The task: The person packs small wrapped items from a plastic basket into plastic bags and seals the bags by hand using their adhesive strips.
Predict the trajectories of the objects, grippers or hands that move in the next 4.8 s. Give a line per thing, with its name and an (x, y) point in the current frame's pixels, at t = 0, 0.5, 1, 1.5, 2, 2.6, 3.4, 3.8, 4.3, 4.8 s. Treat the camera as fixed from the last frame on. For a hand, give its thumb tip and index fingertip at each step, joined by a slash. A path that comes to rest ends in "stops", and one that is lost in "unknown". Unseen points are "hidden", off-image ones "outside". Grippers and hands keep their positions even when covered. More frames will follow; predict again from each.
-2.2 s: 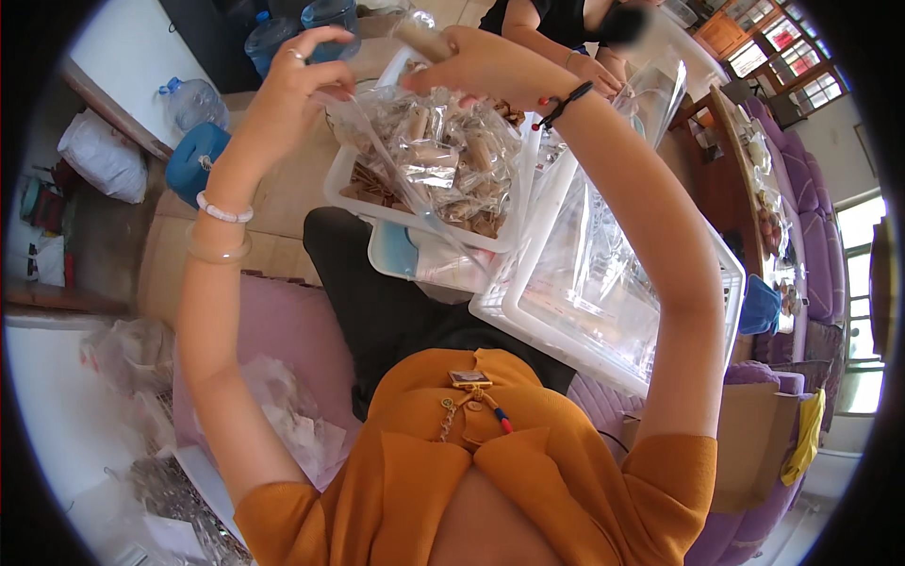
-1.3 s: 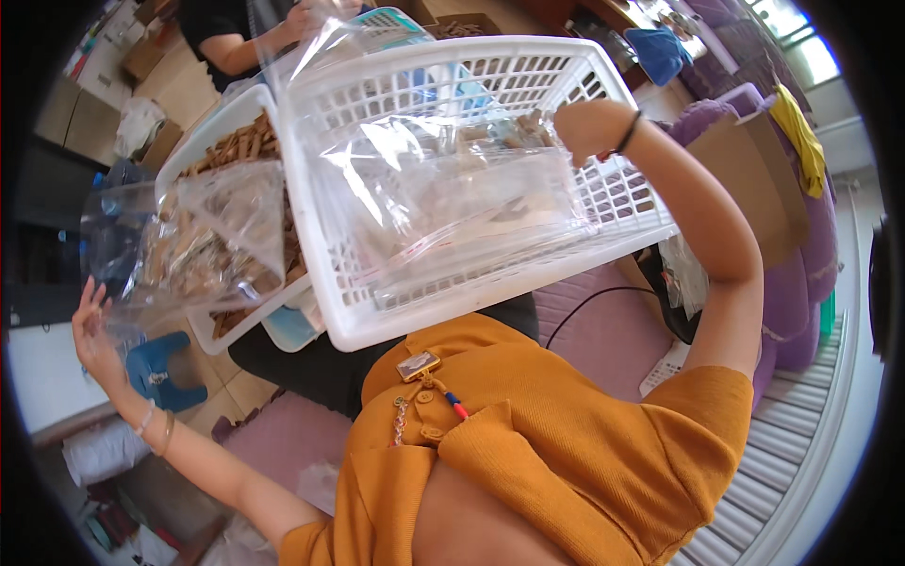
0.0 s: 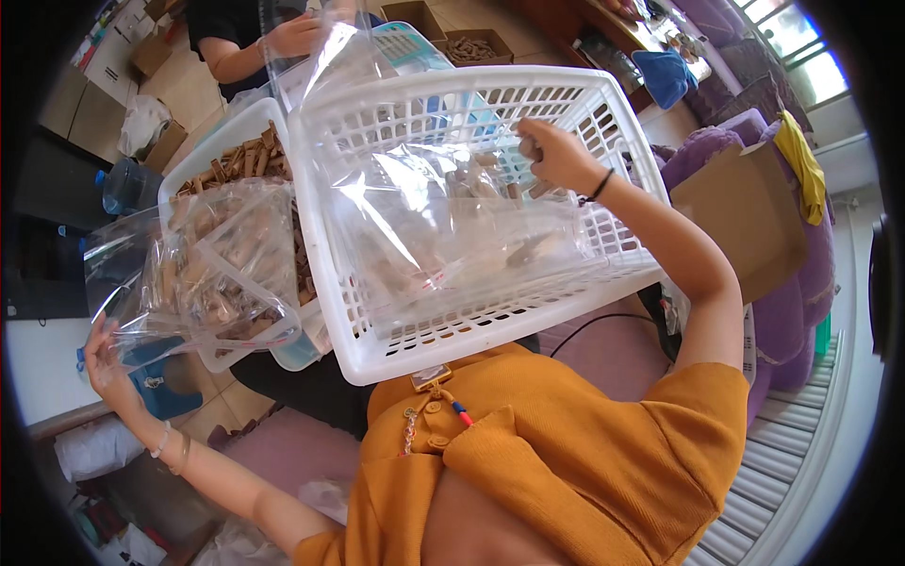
large clear zip bag of wrapped items: (209, 269) (215, 283) (178, 301) (183, 319) (183, 320) (186, 316) (187, 312) (188, 316) (209, 288) (211, 279)
handful of wrapped brown items: (529, 158) (421, 39) (106, 220) (111, 245) (118, 246) (121, 259) (118, 281) hidden hidden hidden
left hand: (106, 340)/(107, 333) (113, 341)/(110, 333) (123, 340)/(120, 329) (123, 341)/(122, 334) (124, 343)/(120, 333) (123, 337)/(125, 332) (124, 337)/(123, 330) (126, 341)/(125, 336) (114, 345)/(113, 339) (115, 353)/(115, 346)
right hand: (536, 159)/(521, 137) (420, 30)/outside (111, 271)/(100, 219) (125, 289)/(104, 233) (132, 292)/(116, 237) (136, 309)/(116, 243) (117, 325)/(122, 271) (103, 319)/(113, 280) (364, 74)/(397, 69) (479, 197)/(464, 160)

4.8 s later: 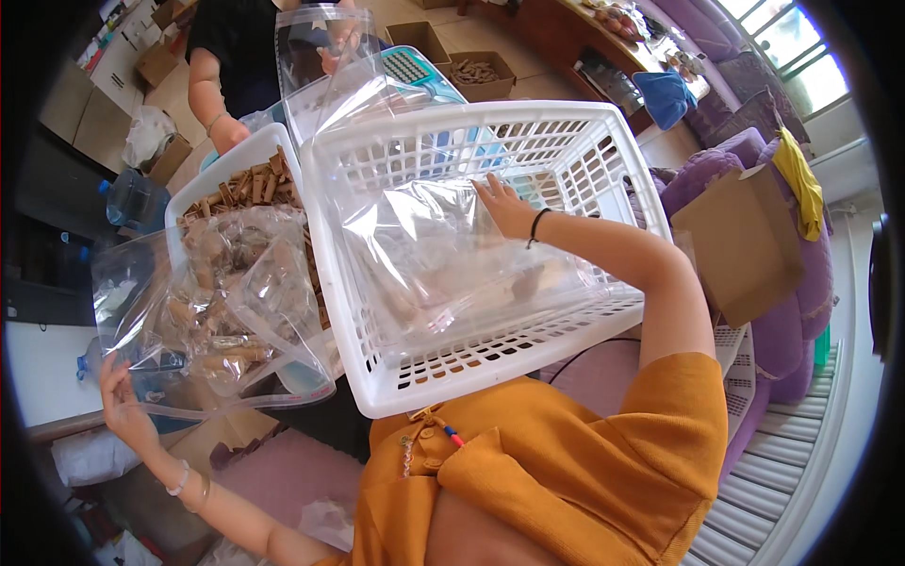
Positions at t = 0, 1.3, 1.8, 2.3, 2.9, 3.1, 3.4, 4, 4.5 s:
large clear zip bag of wrapped items: (219, 304) (214, 330) (198, 337) (206, 324) (221, 306) (222, 306) (216, 314) (213, 304) (229, 303)
stack of empty clear plastic bags: (467, 269) (467, 269) (467, 269) (467, 269) (465, 266) (447, 270) (439, 278) (470, 266) (470, 266)
handful of wrapped brown items: (498, 195) (95, 329) (103, 314) hidden hidden hidden hidden hidden hidden
handful of wrapped brown items: hidden hidden hidden hidden hidden hidden hidden (546, 178) (586, 166)
right hand: (484, 226)/(469, 188) (115, 365)/(85, 341) (103, 327)/(92, 314) (97, 278)/(75, 261) (477, 238)/(465, 185) (441, 262)/(429, 208) (429, 238)/(444, 190) (543, 189)/(534, 159) (588, 184)/(584, 166)

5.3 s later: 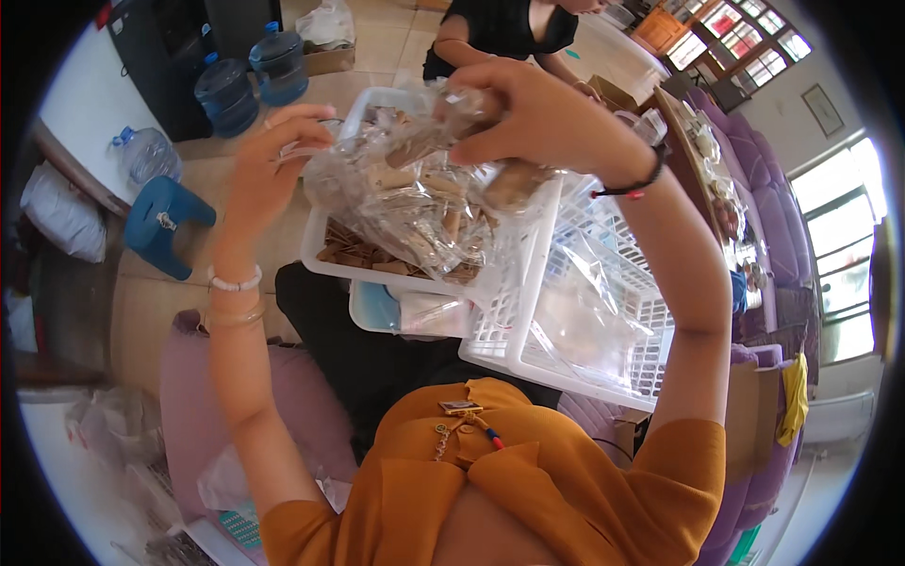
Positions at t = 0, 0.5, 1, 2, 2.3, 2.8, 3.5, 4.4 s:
large clear zip bag of wrapped items: (403, 198) (391, 195) (393, 192) (399, 206) (377, 193) (362, 194) (357, 205) (358, 210)
stack of empty clear plastic bags: (583, 311) (583, 311) (583, 311) (583, 311) (583, 311) (569, 321) (535, 327) (540, 322)
handful of wrapped brown items: (474, 134) (395, 90) hidden hidden hidden hidden hidden hidden
handful of wrapped brown items: hidden hidden hidden hidden hidden (596, 338) (578, 320) (581, 290)
left hand: (300, 153)/(324, 137) (301, 154)/(321, 139) (301, 151)/(322, 138) (274, 153)/(297, 138) (244, 147)/(264, 128) (238, 145)/(253, 131) (224, 160)/(234, 148) (231, 163)/(237, 152)
right hand: (457, 156)/(451, 111) (359, 103)/(409, 109) (397, 104)/(415, 88) (658, 187)/(660, 190) (635, 324)/(632, 317) (608, 371)/(600, 338) (576, 345)/(562, 332) (595, 310)/(594, 300)

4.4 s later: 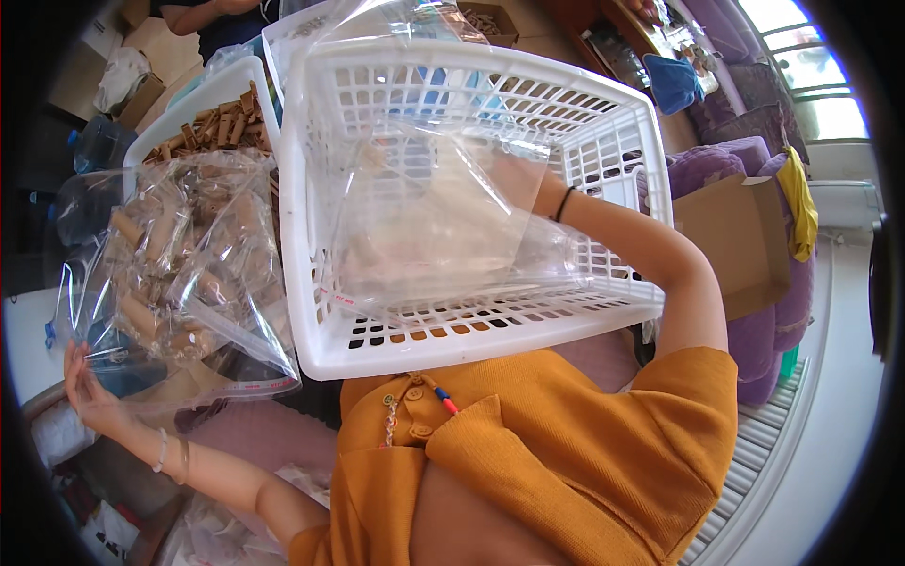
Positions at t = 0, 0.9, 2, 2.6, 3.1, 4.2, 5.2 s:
large clear zip bag of wrapped items: (184, 276) (165, 282) (171, 275) (181, 283) (190, 292) (188, 268) (177, 278)
stack of empty clear plastic bags: (445, 226) (400, 301) (400, 301) (453, 239) (456, 282) (465, 248) (472, 181)
handful of wrapped brown items: (474, 167) (97, 250) hidden hidden hidden hidden hidden
left hand: (83, 364)/(78, 355) (88, 345)/(80, 330) (83, 360)/(78, 351) (76, 373)/(76, 351) (83, 368)/(76, 359) (79, 355)/(75, 345) (81, 360)/(71, 350)
right hand: (502, 182)/(498, 170) (36, 303)/(93, 241) (418, 20)/(441, 15) (383, 188)/(378, 174) (522, 309)/(451, 261) (454, 186)/(432, 173) (428, 240)/(400, 220)

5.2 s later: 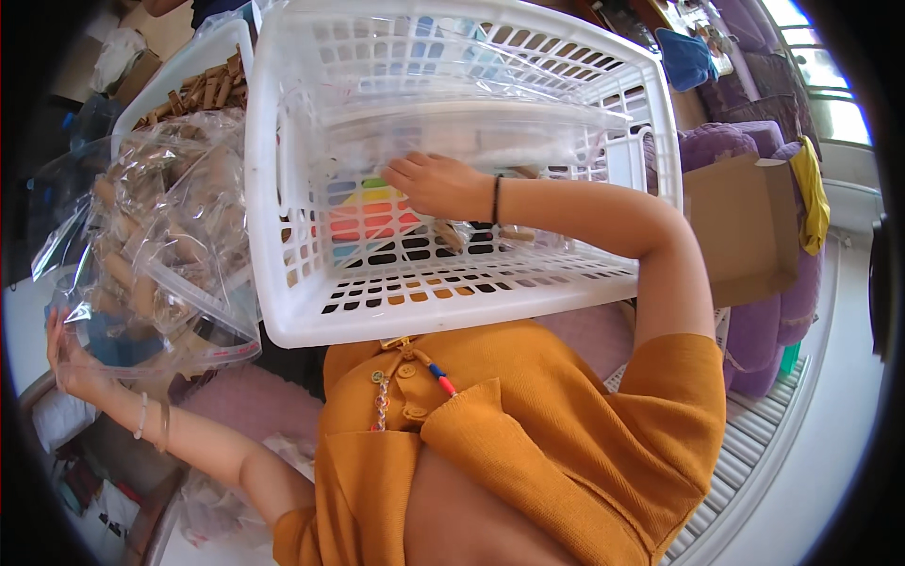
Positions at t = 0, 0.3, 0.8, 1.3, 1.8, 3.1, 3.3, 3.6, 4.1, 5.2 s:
stack of empty clear plastic bags: (467, 139) (457, 125) (455, 122) (474, 128) (352, 216) (453, 152) (453, 147) (448, 143) (458, 162) (445, 139)
wrapped brown item: (355, 129) (355, 129) (355, 129) (360, 120) (310, 52) hidden hidden hidden hidden hidden
handful of wrapped brown items: (452, 235) (452, 235) (452, 235) (452, 235) (452, 235) (452, 235) (428, 216) (457, 180) hidden (503, 215)
right hand: (418, 199)/(389, 177) (370, 168)/(342, 156) (384, 151)/(361, 143) (376, 174)/(375, 162) (278, 94)/(309, 86) (485, 247)/(466, 200) (443, 244)/(436, 201) (469, 201)/(466, 190) (512, 252)/(488, 215) (496, 216)/(493, 187)

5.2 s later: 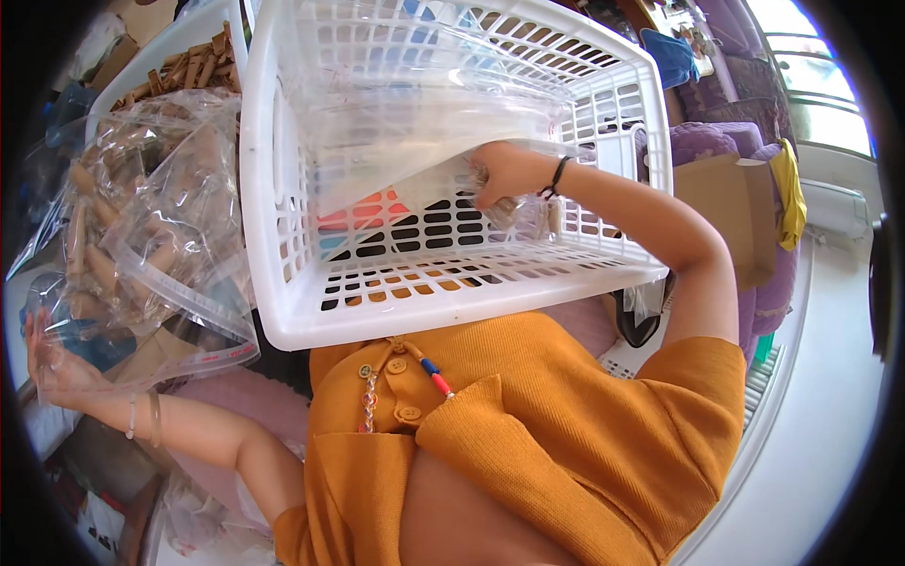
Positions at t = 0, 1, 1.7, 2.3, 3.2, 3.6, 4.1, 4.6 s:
stack of empty clear plastic bags: (431, 127) (438, 154) (435, 145) (432, 144) (441, 138) (441, 138) (441, 125) (444, 137)
handful of wrapped brown items: (495, 205) (539, 217) (551, 179) (545, 173) hidden hidden hidden hidden
left hand: (40, 341)/(37, 326) (41, 333)/(40, 319) (42, 332)/(40, 319) (42, 336)/(40, 324) (46, 329)/(42, 319) (43, 319)/(40, 310) stops
right hand: (484, 206)/(480, 177) (573, 238)/(535, 226) (578, 211)/(556, 199) (567, 185)/(561, 174) (535, 168)/(531, 152) (515, 161)/(506, 146) (518, 144)/(508, 132) (447, 174)/(441, 163)

